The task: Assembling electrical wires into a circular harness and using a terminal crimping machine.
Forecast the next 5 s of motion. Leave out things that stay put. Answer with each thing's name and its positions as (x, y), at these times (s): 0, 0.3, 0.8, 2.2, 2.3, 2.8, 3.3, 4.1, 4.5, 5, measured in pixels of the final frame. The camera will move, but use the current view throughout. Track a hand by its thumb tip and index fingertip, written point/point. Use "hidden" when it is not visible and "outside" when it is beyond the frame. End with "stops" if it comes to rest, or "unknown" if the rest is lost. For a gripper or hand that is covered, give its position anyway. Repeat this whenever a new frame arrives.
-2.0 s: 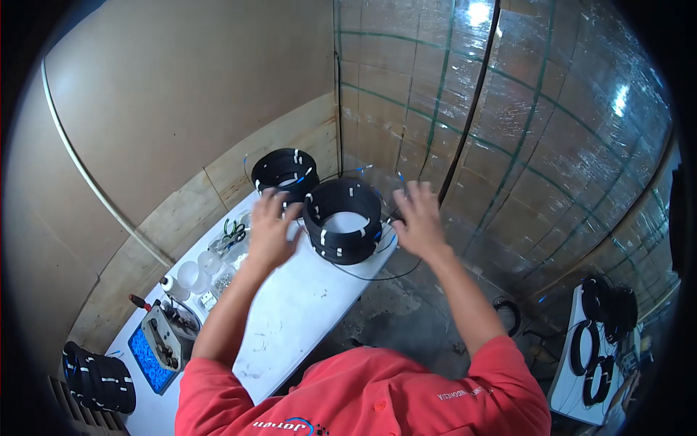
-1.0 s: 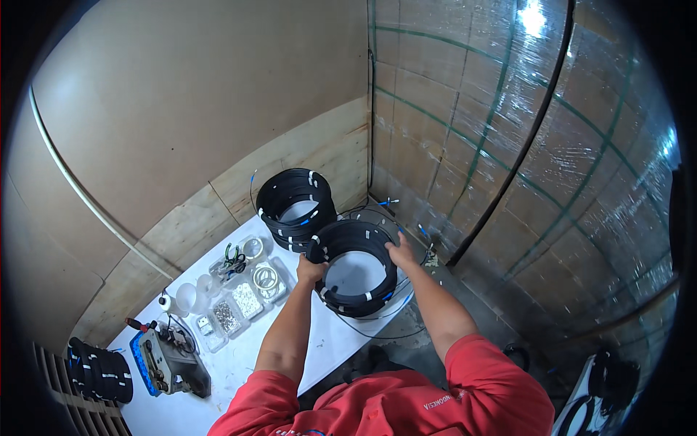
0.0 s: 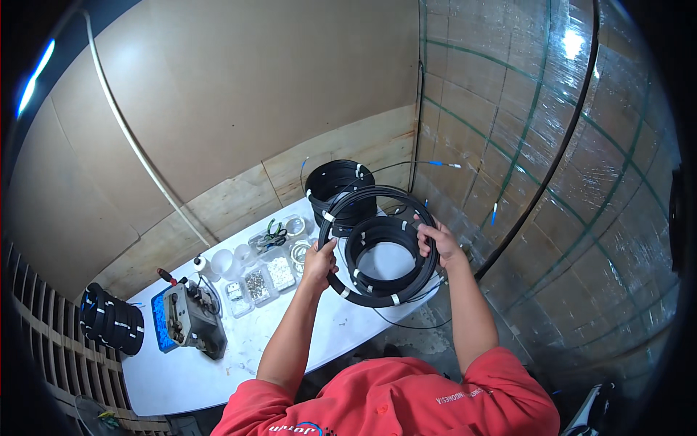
black cable coil with white tape: (378, 245) (349, 258) (312, 288) (317, 301) (315, 298) (308, 295) (276, 252) (272, 259) (285, 281) (284, 280)
left hand: (334, 239)/(329, 248) (311, 256)/(305, 266) (274, 282)/(268, 294) (266, 280)/(261, 269) (268, 277)/(262, 268) (265, 280)/(261, 275) (268, 293)/(263, 289) (226, 261)/(229, 274) (244, 276)/(243, 284) (240, 292)/(238, 283)
right hand: (420, 226)/(417, 219) (392, 229)/(401, 206) (371, 249)/(374, 247) (367, 258)/(363, 262) (362, 256)/(359, 260) (344, 267)/(344, 249) (326, 252)/(334, 234) (332, 213)/(335, 187) (327, 262)/(336, 227) (328, 254)/(330, 232)

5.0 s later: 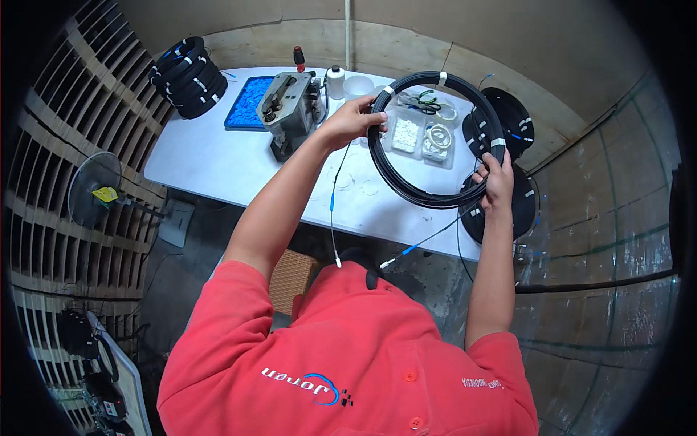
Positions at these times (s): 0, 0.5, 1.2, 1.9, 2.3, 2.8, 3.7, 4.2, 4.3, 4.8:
black cable coil with white tape: (436, 140) (428, 151) (408, 198) (391, 198) (396, 196) (397, 197) (390, 198) (393, 199) (392, 198) (386, 192)
left hand: (386, 116)/(385, 108) (387, 118)/(385, 108) (380, 166)/(380, 158) (366, 170)/(366, 160) (370, 175)/(369, 160) (372, 173)/(370, 167) (365, 172)/(364, 165) (364, 171)/(363, 162) (364, 171)/(363, 161) (363, 165)/(363, 156)
right hand: (484, 154)/(494, 140) (465, 170)/(481, 162) (434, 224)/(451, 216) (420, 221)/(433, 217) (427, 218)/(439, 218) (433, 221)/(437, 222) (360, 156)/(366, 163) (426, 190)/(432, 190) (425, 202)/(432, 203) (401, 221)/(429, 221)

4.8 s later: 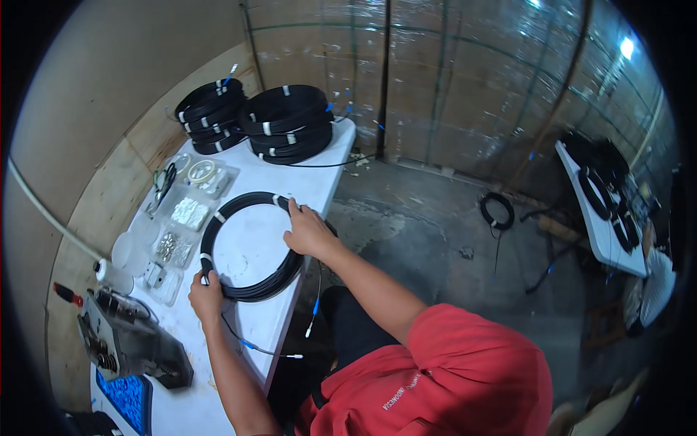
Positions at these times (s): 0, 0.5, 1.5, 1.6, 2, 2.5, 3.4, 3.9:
black cable coil with white tape: (254, 246) (255, 233) (219, 119) (194, 112) (162, 152) (203, 175) (256, 235) (262, 239)
left hand: (216, 268)/(206, 267) (224, 270)/(210, 268) (161, 155)/(165, 145) (154, 121)/(179, 105) (127, 160)/(124, 163) (129, 213)/(135, 199) (213, 259)/(204, 256) (221, 264)/(212, 262)
right hand: (294, 232)/(300, 198) (290, 196)/(293, 182) (247, 150)/(262, 133) (225, 166)/(244, 140) (201, 227)/(175, 182) (203, 82)/(191, 68) (292, 202)/(296, 193) (300, 202)/(299, 196)

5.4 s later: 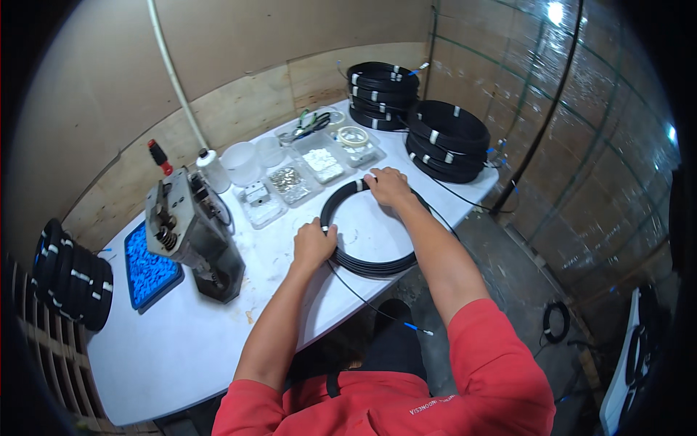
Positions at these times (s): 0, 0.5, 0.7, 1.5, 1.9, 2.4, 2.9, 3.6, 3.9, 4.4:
black cable coil with white tape: (374, 227) (376, 225) (376, 225) (359, 218) (360, 219) (361, 222) (357, 225) (352, 227) stops
left hand: (332, 228)/(318, 228) (337, 265)/(323, 253) (325, 265)/(319, 254) (314, 258)/(312, 251) (292, 265)/(289, 257) (247, 273)/(246, 269) (248, 281)/(245, 279) (225, 287)/(223, 284) (222, 286)/(218, 283) (216, 286)/(215, 282)
right hand: (367, 177)/(371, 177) (312, 252)/(308, 244) (348, 263)/(336, 243) (335, 253)/(321, 232) (311, 239)/(297, 215) (272, 258)/(264, 253) (265, 274)/(254, 270) (249, 271)/(233, 270) (239, 274)/(227, 273) (244, 271)/(235, 267)

